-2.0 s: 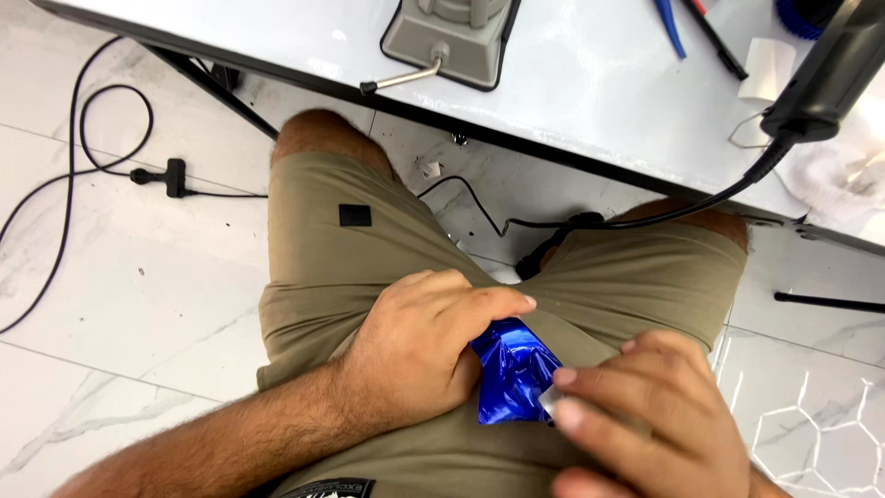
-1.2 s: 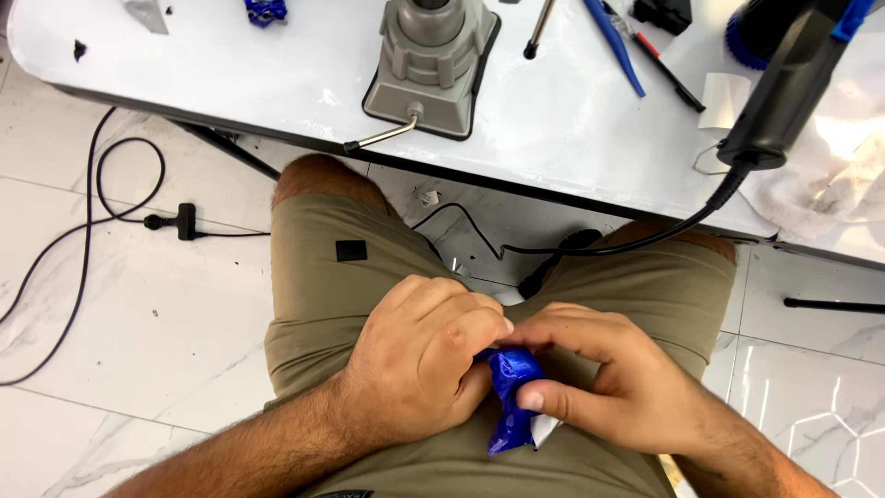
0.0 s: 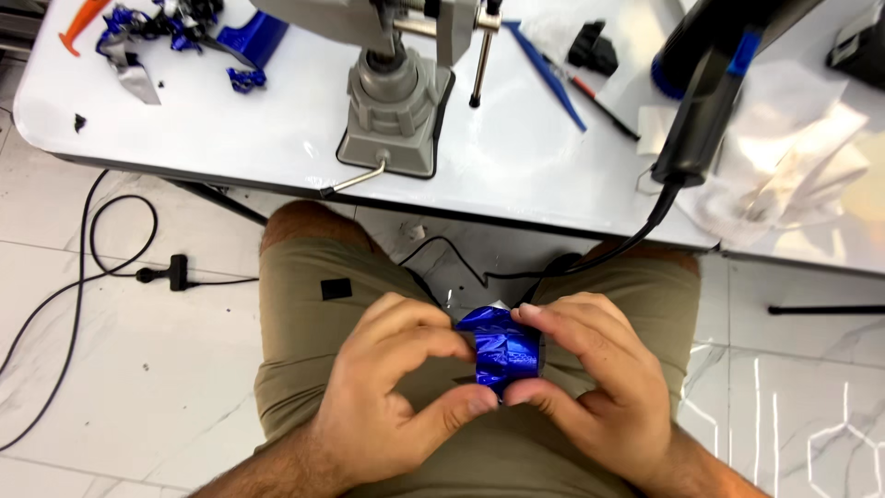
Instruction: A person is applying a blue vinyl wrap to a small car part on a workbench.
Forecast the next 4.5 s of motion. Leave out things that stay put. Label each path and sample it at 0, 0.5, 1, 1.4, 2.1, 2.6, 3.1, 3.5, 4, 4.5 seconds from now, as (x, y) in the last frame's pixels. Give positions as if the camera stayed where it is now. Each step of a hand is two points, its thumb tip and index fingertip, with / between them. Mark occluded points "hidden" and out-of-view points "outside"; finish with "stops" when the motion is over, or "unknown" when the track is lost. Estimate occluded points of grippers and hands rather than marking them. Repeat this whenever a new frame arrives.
small car part with blue vinyl wrap: (502, 349) (513, 324) (486, 324) (498, 325) (519, 359) (514, 370) (502, 351) (499, 345) (549, 361) hidden
left hand: (497, 399)/(471, 360) (486, 348)/(478, 352) (482, 334)/(490, 279) (474, 322)/(472, 309) (486, 329)/(498, 325) (494, 345)/(498, 339) (476, 306)/(492, 315) (492, 336)/(506, 317) (517, 334)/(518, 332) unknown
right hand: (505, 396)/(526, 311) (511, 367)/(536, 314) (515, 353)/(501, 358) (527, 382)/(507, 257) (482, 393)/(503, 367) (479, 402)/(507, 382) (480, 390)/(526, 375) (488, 390)/(521, 372) (522, 397)/(568, 373) unknown

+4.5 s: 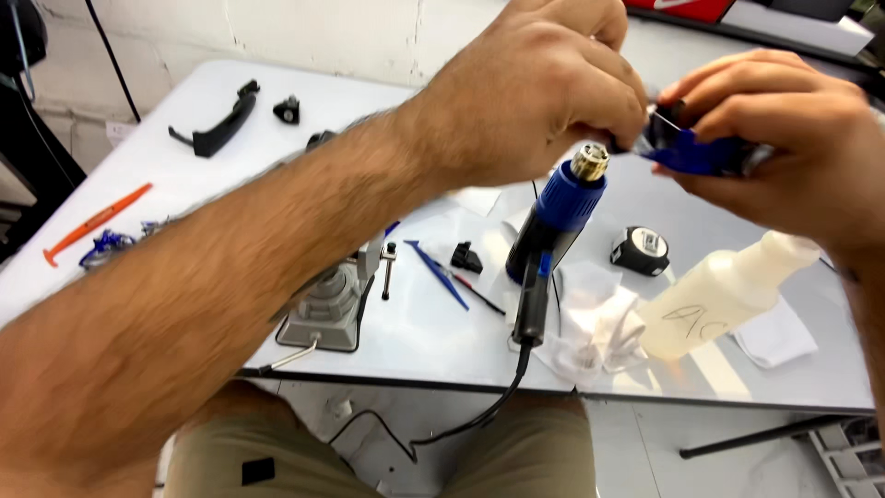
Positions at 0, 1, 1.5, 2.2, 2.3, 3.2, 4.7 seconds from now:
small car part with blue vinyl wrap: (698, 144) (554, 333) (516, 398) (470, 424) (472, 424) (468, 430) (475, 401)
left hand: (625, 113)/(631, 143) (559, 284)/(540, 287) (524, 332)/(503, 341) (416, 311)/(478, 314) (436, 368)/(471, 383) (447, 453)/(461, 414) (423, 379)/(454, 362)
right hand: (646, 172)/(700, 153) (545, 382)/(581, 369) (506, 452)/(525, 424) (463, 495)/(468, 454) (471, 489)/(472, 447) (468, 493)/(466, 453) (477, 461)/(482, 428)

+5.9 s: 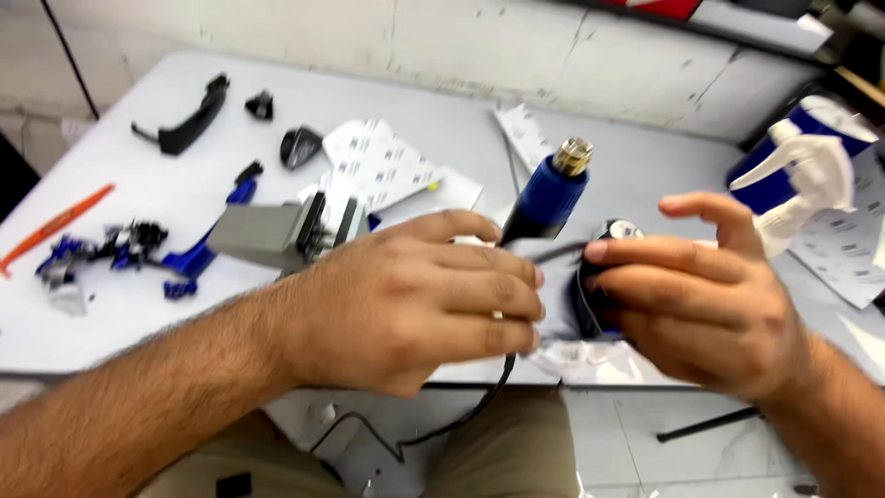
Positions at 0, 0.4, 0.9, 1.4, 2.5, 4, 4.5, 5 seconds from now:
small car part with blue vinyl wrap: (588, 295) (652, 97) (653, 75) (673, 80) (642, 251) (460, 464) (546, 401) (724, 80)
left hand: (500, 318)/(523, 344) (548, 61)/(601, 88) (597, 59)/(607, 49) (620, 42)/(625, 40) (701, 157)/(690, 176) (441, 417)/(448, 437) (500, 397)/(503, 408) (599, 60)/(656, 64)
right hand: (600, 298)/(607, 305) (630, 135)/(652, 105) (624, 116)/(648, 79) (637, 126)/(661, 95) (612, 310)/(637, 282) outside/(470, 467) (533, 435)/(548, 407) (670, 123)/(709, 85)

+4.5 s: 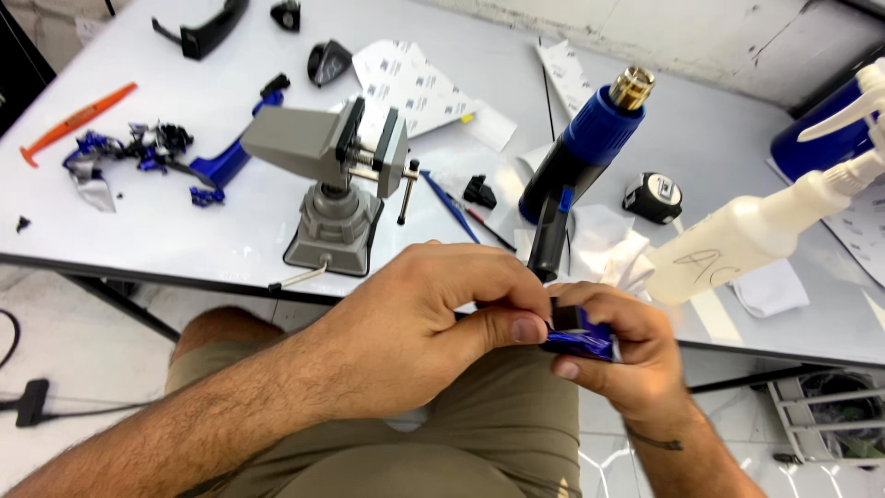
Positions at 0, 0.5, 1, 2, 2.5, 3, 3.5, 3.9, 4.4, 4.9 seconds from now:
small car part with blue vinyl wrap: (579, 335) outside outside outside (731, 159) (634, 271) (605, 306) (589, 330) (563, 354) (566, 349)
left hand: (541, 322)/(542, 333) outside outside outside (834, 72)/(781, 90) (703, 187)/(659, 204) (667, 230)/(633, 248) (651, 268)/(621, 281) (619, 297)/(603, 296) (605, 284)/(617, 303)
right hand: (557, 369)/(574, 345) (753, 54)/(810, 8) (707, 27)/outside (757, 58)/(818, 7) (700, 219)/(719, 162) (611, 321)/(609, 271) (583, 363)/(595, 346) (564, 384)/(578, 362) (534, 399)/(552, 370) (525, 492)/(523, 397)

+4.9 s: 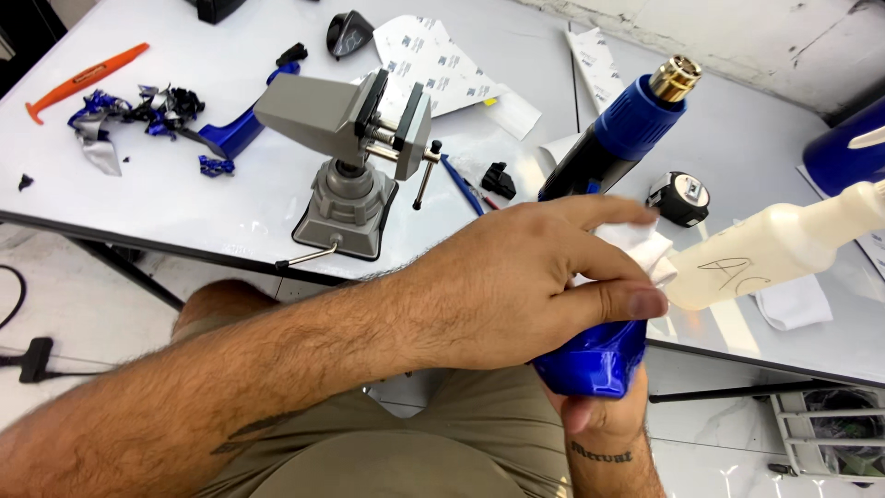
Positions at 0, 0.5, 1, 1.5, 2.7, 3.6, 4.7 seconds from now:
small car part with blue vinyl wrap: (595, 360) (566, 358) (541, 357) (534, 350) (509, 373) (495, 375) (498, 370)
left hand: (656, 296)/(658, 315) (519, 354)/(507, 345) (507, 318)/(502, 324) (505, 307)/(502, 310) (531, 404)/(505, 356) (516, 408)/(491, 367) (469, 385)/(482, 376)
right hand: outside/(539, 403) outside/(519, 450) (547, 472)/(528, 367) (537, 411)/(510, 316) (503, 436)/(511, 414) (486, 431)/(512, 425) (481, 432)/(482, 401)

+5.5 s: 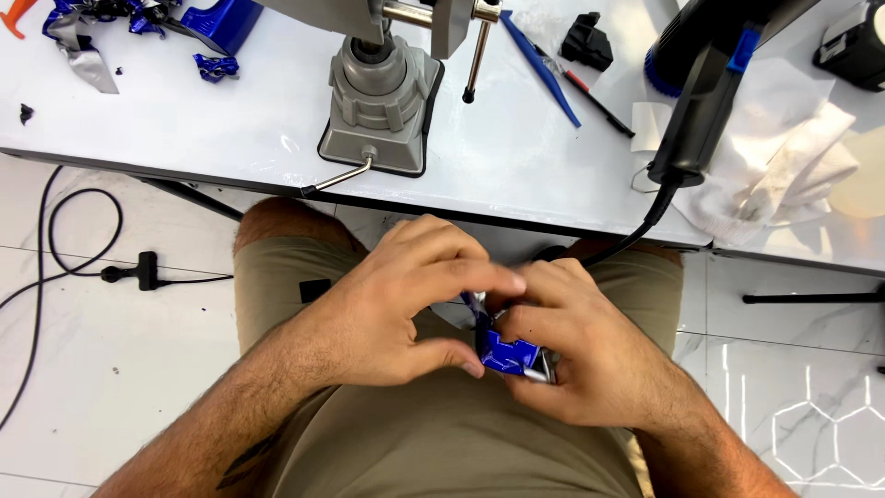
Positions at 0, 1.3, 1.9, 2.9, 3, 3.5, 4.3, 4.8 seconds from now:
small car part with blue vinyl wrap: (509, 350) (506, 346) (507, 342) (513, 304) (505, 303) (502, 315) (536, 276) (562, 268)
clear protective film: hidden hidden hidden (485, 338) (494, 332) (461, 314) (489, 328) (407, 313)
left hand: (489, 373)/(518, 286) (475, 334)/(486, 311) (466, 323)/(474, 327) (457, 358)/(465, 357) (465, 360)/(472, 334) (472, 345)/(477, 359) (456, 347)/(446, 356) (420, 331)/(369, 335)
right hand: (502, 366)/(499, 353) (482, 362)/(493, 324) (482, 359)/(491, 320) (496, 335)/(524, 309) (521, 367)/(516, 308) (485, 330)/(491, 307) (572, 249)/(520, 254) (599, 244)/(541, 254)

